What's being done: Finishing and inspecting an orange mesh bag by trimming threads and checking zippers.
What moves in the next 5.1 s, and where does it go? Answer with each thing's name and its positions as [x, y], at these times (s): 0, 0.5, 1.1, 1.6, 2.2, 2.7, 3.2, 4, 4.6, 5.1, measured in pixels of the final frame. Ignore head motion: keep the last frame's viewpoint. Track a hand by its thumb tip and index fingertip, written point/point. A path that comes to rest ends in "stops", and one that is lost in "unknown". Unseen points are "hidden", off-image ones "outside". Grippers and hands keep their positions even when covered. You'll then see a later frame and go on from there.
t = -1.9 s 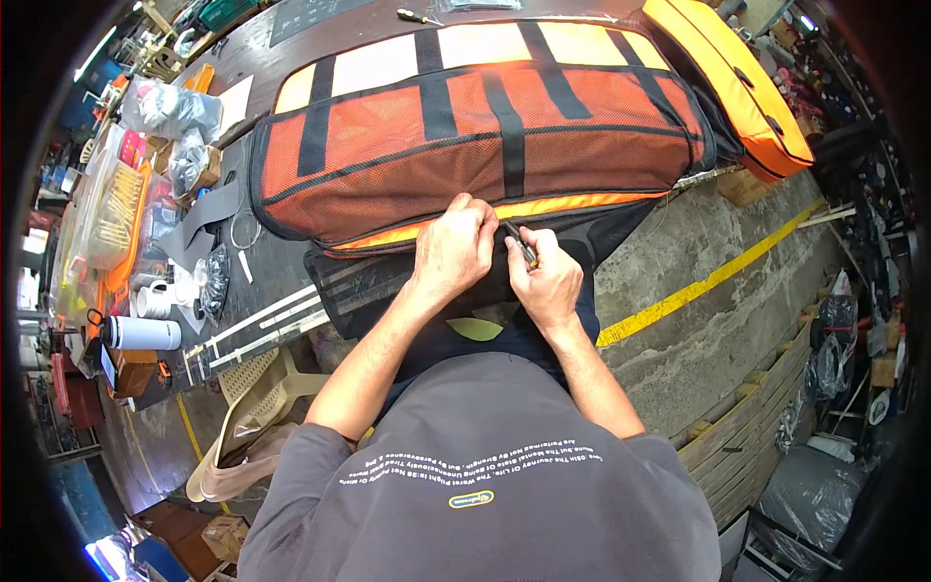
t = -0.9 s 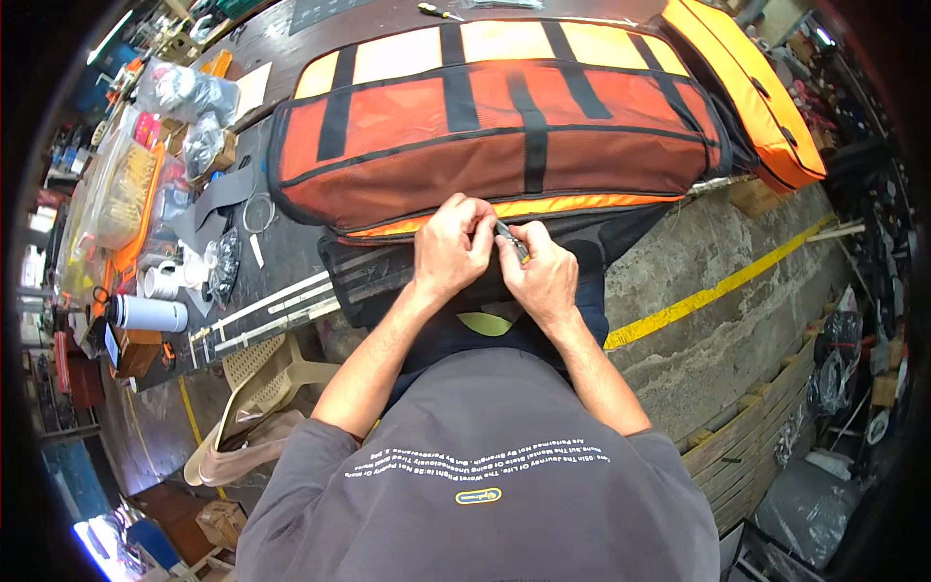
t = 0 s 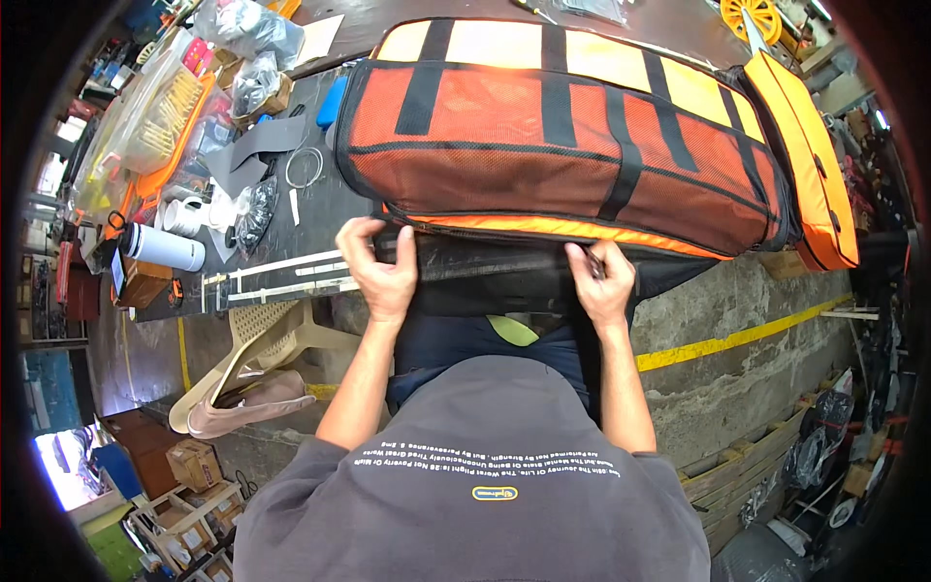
orange mesh bag with black straps: [564, 148] [556, 143] [569, 117] [578, 127] [575, 128] [587, 129] [594, 128] [589, 134] [592, 134] [599, 119]
small metal thread snips: [595, 265] [563, 274] [520, 157] [646, 209] [654, 204] [709, 205] [775, 163] [750, 173] [733, 146] [706, 98]
left hand: [410, 228]/[383, 222] [412, 228]/[402, 219] [441, 194]/[436, 171] [575, 213]/[583, 192] [552, 168]/[554, 188] [544, 150]/[542, 166] [588, 85]/[592, 31] [605, 100]/[605, 92] [614, 91]/[606, 83] [628, 76]/[633, 69]
right hand: [570, 248]/[593, 264] [547, 257]/[555, 246] [512, 160]/[516, 153] [633, 207]/[639, 186] [647, 201]/[653, 192] [696, 203]/[702, 196] [730, 157]/[729, 154] [714, 176]/[713, 173] [707, 152]/[722, 132] [690, 95]/[699, 86]

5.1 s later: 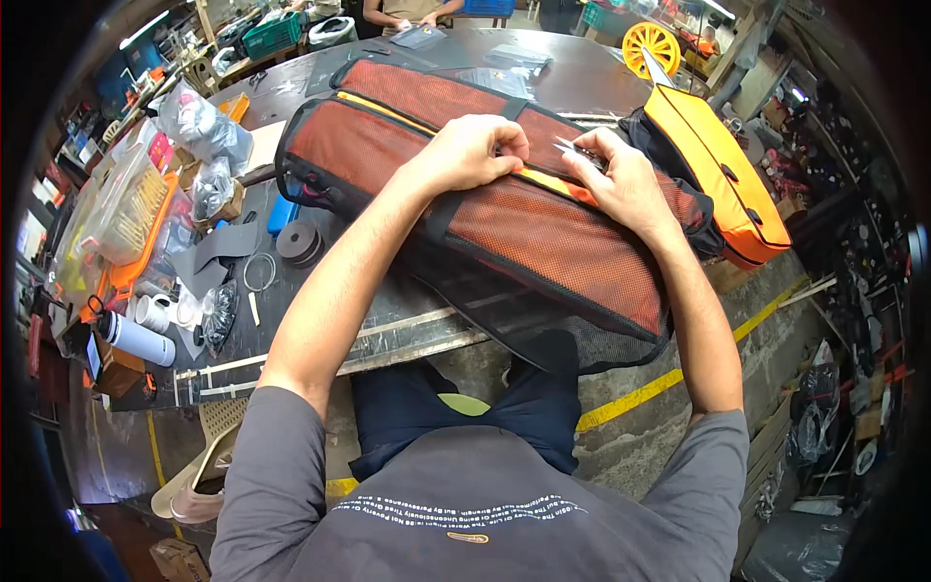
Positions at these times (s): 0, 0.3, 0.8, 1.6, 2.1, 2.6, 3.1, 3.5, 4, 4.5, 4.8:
small metal thread snips: [583, 154] [597, 153] [577, 161] [568, 155] [567, 152] [562, 147] [559, 147] [563, 145] [563, 144] [544, 134] [565, 137]
left hand: [514, 156]/[517, 149] [511, 171]/[516, 162] [515, 153]/[515, 149] [519, 141]/[519, 139] [520, 134]/[520, 134] [523, 132]/[522, 133] [522, 130]/[521, 131] [522, 127]/[520, 128] [520, 118]/[516, 121] [516, 114]/[513, 118] [479, 80]/[472, 102]
right hand: [567, 158]/[577, 145] [571, 148]/[579, 139] [556, 165]/[567, 147] [552, 161]/[562, 149] [548, 156]/[559, 145] [544, 151]/[558, 141] [546, 151]/[557, 142] [548, 151]/[559, 142] [545, 148]/[558, 140] [527, 139]/[543, 128] [543, 138]/[557, 126]

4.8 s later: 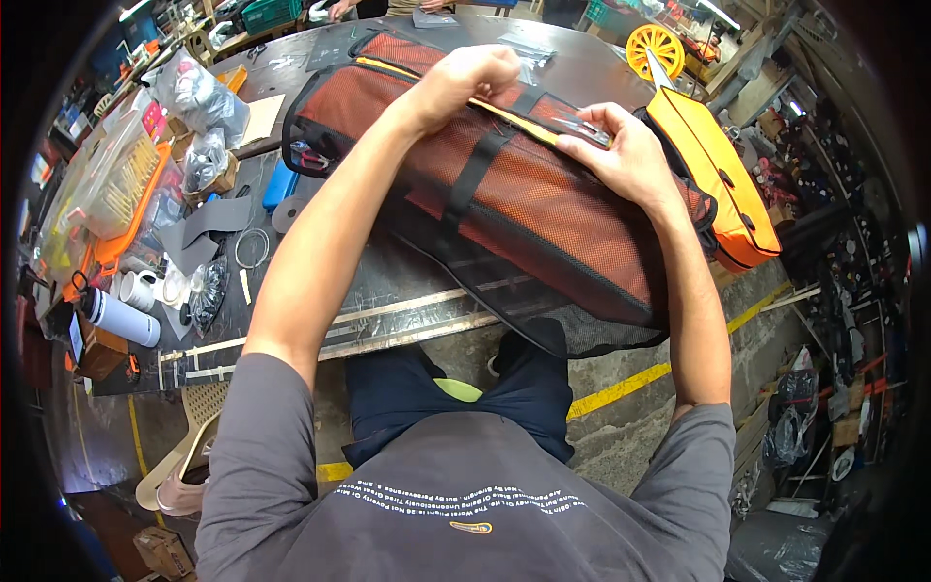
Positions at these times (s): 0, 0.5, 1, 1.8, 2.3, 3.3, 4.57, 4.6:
orange mesh bag with black straps: [505, 175] [504, 180] [505, 186] [499, 189] [499, 193] [490, 202] [512, 209] [512, 209]
small metal thread snips: [586, 131] [591, 140] [580, 148] [553, 167] [623, 141] [706, 223] [700, 219] [699, 219]
left hand: [512, 65]/[501, 86] [515, 134]/[512, 127] [535, 154]/[517, 150] [524, 165]/[514, 165] [490, 160]/[486, 167] [470, 182]/[445, 150] [623, 241]/[622, 235] [622, 240]/[622, 235]
right hand: [566, 130]/[578, 119] [576, 148]/[587, 153] [572, 155]/[584, 158] [551, 176]/[565, 166] [610, 151]/[621, 128] [683, 204]/[691, 212] [682, 202]/[693, 204] [682, 201]/[693, 204]

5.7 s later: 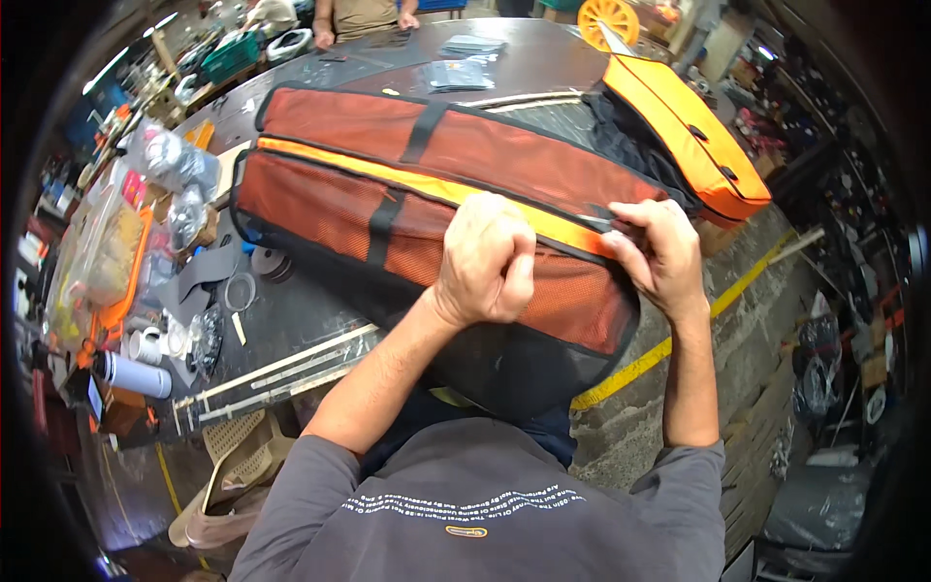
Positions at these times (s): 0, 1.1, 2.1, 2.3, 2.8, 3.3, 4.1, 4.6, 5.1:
orange mesh bag with black straps: [448, 212] [429, 201] [423, 202] [422, 203] [420, 203] [420, 203] [436, 199] [432, 201] [428, 199]
small metal thread snips: [614, 224] [569, 160] [495, 178] [484, 178] [444, 168] [438, 170] [474, 146] stops
left hand: [522, 250]/[519, 250] [423, 165]/[414, 165] [426, 182]/[413, 181] [411, 178]/[408, 184] [406, 182]/[403, 186] [405, 183]/[404, 186] [368, 187]/[355, 158] [370, 172]/[365, 175] [383, 160]/[377, 154]
right hand: [608, 237]/[619, 209] [545, 164]/[560, 149] [477, 190]/[492, 172] [464, 190]/[477, 165] [438, 181]/[442, 160] [436, 184]/[443, 165] [454, 160]/[466, 171] stops

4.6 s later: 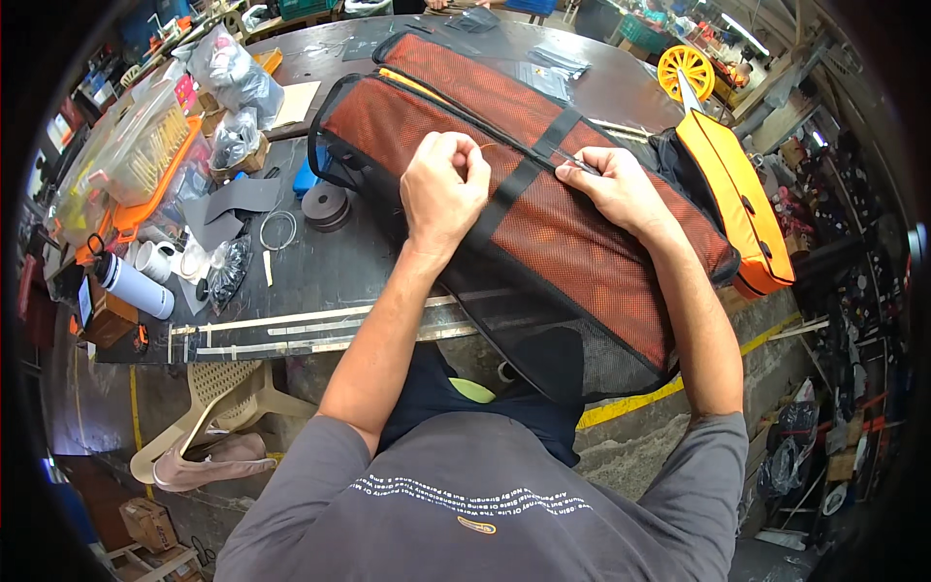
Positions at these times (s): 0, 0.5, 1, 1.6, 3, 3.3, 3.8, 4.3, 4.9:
orange mesh bag with black straps: [529, 199] [529, 197] [529, 198] [519, 195] [544, 198] [545, 200] [546, 203] [545, 210] [546, 212]
small metal thread snips: [579, 163] [579, 164] [577, 164] [585, 189] [493, 172] [492, 144] [493, 152] [487, 165] [481, 174]
left hand: [480, 152]/[474, 153] [501, 145]/[496, 137] [491, 150]/[488, 148] [381, 119]/[365, 87] [438, 124]/[437, 122] [423, 123]/[424, 104] [436, 139]/[445, 105] [441, 154]/[446, 142] [436, 152]/[434, 147]
right hand: [559, 169]/[564, 181] [558, 171]/[566, 183] [557, 171]/[566, 182] [582, 194]/[582, 190] [484, 177]/[501, 157] [485, 152]/[505, 146] [478, 159]/[498, 146] [474, 175]/[494, 153] [468, 182]/[482, 166]

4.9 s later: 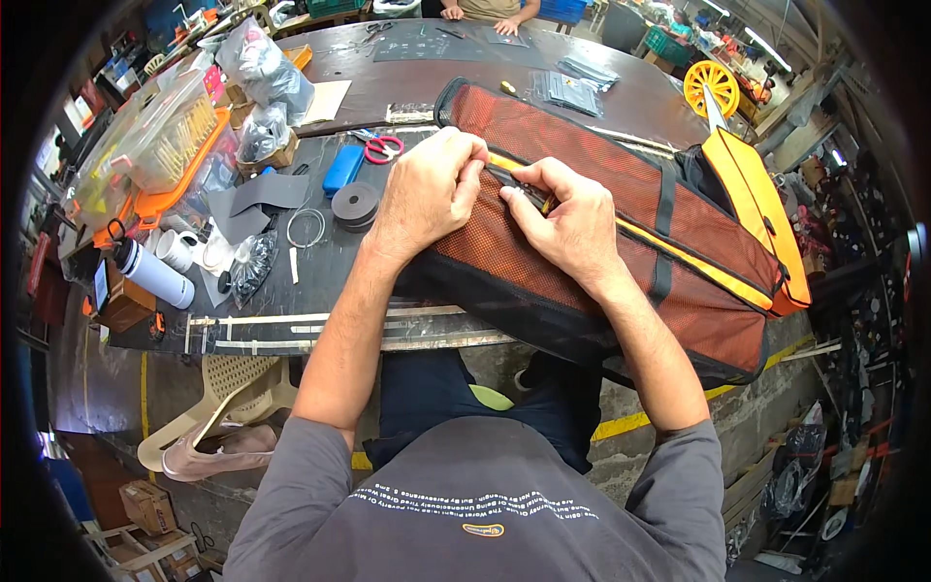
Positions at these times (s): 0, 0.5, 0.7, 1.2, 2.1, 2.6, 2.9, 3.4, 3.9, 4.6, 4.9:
small metal thread snips: [521, 188] [517, 185] [522, 190] [516, 189] [504, 173] [556, 161] [538, 244] [537, 256] [553, 234] [536, 198] [535, 196]
left hand: [476, 163]/[475, 157] [462, 152]/[466, 146] [452, 151]/[459, 135] [459, 157]/[458, 155] [455, 146]/[458, 148] [454, 161]/[450, 166] [466, 187]/[494, 150] [509, 187]/[510, 174] [501, 176]/[498, 171] [495, 168]/[492, 163] [493, 163]/[494, 160]
right hand: [507, 194]/[522, 179] [503, 192]/[515, 178] [506, 194]/[521, 178] [502, 192]/[516, 177] [488, 180]/[505, 168] [531, 166]/[543, 153] [522, 243]/[531, 211] [531, 258]/[524, 240] [534, 241]/[554, 218] [520, 201]/[534, 191] [518, 200]/[532, 189]

